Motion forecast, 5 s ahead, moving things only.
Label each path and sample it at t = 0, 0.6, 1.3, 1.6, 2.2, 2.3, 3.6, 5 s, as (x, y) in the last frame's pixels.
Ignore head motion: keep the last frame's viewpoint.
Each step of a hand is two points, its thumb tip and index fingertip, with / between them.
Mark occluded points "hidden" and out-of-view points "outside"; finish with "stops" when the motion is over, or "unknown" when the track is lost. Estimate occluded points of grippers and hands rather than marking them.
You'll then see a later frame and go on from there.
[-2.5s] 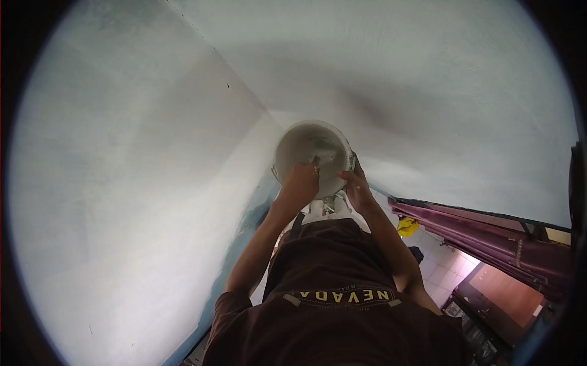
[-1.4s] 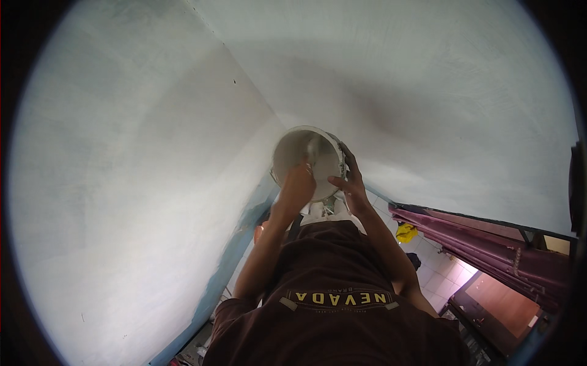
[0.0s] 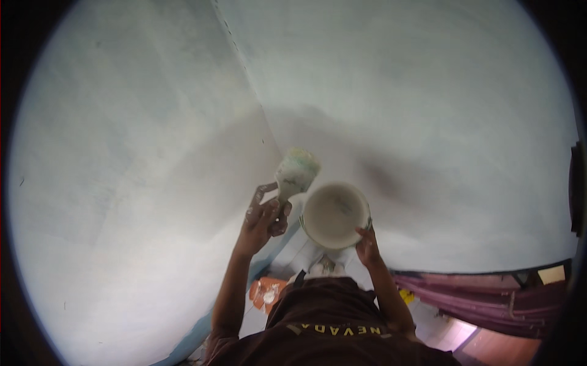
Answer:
paintbrush: (293, 180) hidden outside hidden hidden hidden hidden hidden

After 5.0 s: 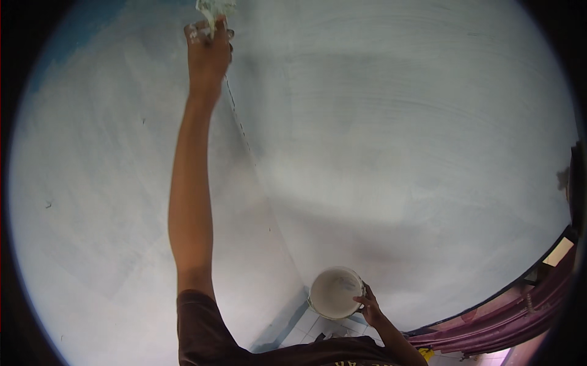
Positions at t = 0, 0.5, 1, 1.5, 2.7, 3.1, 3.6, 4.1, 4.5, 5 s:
paintbrush: (213, 9) (247, 7) (280, 9) (306, 76) outside (232, 22) (263, 59) (280, 133) (297, 182) (230, 59)
left hand: (221, 19)/(219, 30) outside (278, 21)/(262, 28) (307, 105)/(295, 111) outside outside (261, 85)/(249, 90) (282, 161)/(272, 163) (297, 205)/(289, 206) (231, 81)/(226, 80)

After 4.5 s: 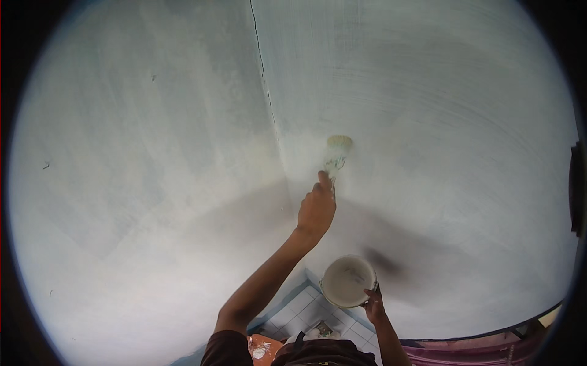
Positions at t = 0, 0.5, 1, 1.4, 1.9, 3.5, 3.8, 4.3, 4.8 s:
paintbrush: (336, 160) (290, 11) (314, 44) (326, 63) (336, 168) (338, 150) (349, 77) (353, 104) (328, 101)
left hand: (332, 184)/(323, 183) (288, 34)/(281, 33) outside (320, 91)/(309, 77) (330, 190)/(325, 176) (330, 169)/(328, 161) (342, 92)/(348, 115) (344, 115)/(346, 139) (330, 129)/(337, 135)

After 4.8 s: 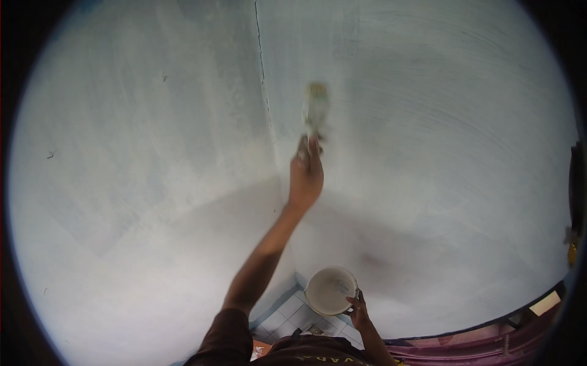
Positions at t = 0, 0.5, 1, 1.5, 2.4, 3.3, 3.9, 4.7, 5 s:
paintbrush: (315, 113) (341, 49) (321, 83) (343, 36) (317, 108) (331, 138) (306, 123) (329, 141) (332, 166)
left hand: (315, 140)/(322, 146) (333, 91)/(325, 78) (317, 107)/(310, 108) (327, 71)/(320, 63) (303, 132)/(307, 140) (324, 150)/(323, 168) (308, 143)/(321, 151) (325, 149)/(323, 170) (326, 168)/(327, 188)

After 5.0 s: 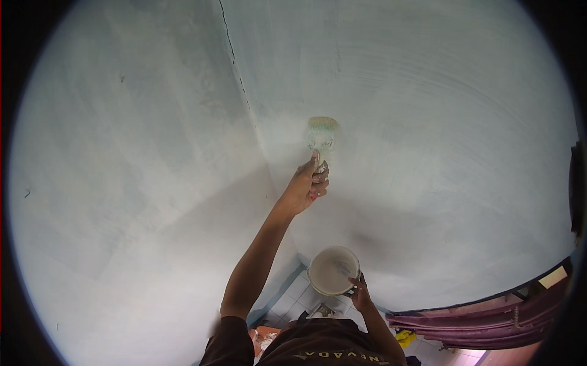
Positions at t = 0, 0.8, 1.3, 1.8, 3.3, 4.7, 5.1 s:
white paint bucket: (335, 271) (335, 274) (336, 273) (331, 272) (336, 270) (345, 262) (343, 266)
paintbrush: (321, 143) (321, 148) (250, 0) hidden (274, 137) (304, 110) (289, 140)
left hand: (314, 146)/(318, 168) (316, 157)/(323, 173) (249, 24)/(264, 30) outside (279, 159)/(272, 152) (304, 137)/(304, 118) (288, 165)/(286, 153)
right hand: (349, 280)/(355, 268) (351, 281)/(358, 266) (349, 280)/(357, 266) (355, 278)/(354, 262) (354, 276)/(356, 265) (361, 274)/(363, 263) (360, 275)/(361, 265)

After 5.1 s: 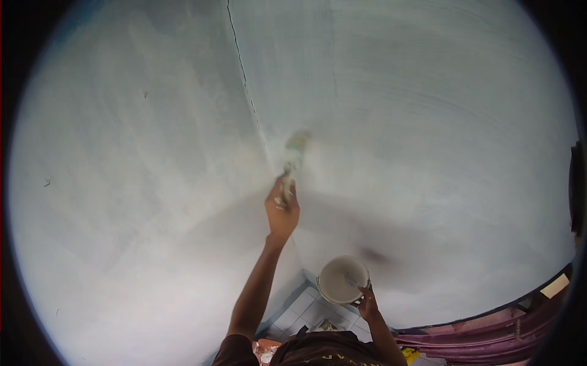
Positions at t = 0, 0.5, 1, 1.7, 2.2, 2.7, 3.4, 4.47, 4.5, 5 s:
paintbrush: (293, 159) (295, 95) (298, 16) (295, 126) (281, 47) outside (322, 154) (286, 75) (286, 90) (267, 85)
left hand: (291, 181)/(290, 171) outside (293, 41)/(295, 20) (288, 149)/(286, 134) outside outside (312, 173)/(311, 157) (283, 100)/(281, 83) (285, 113)/(283, 97) (270, 108)/(264, 97)

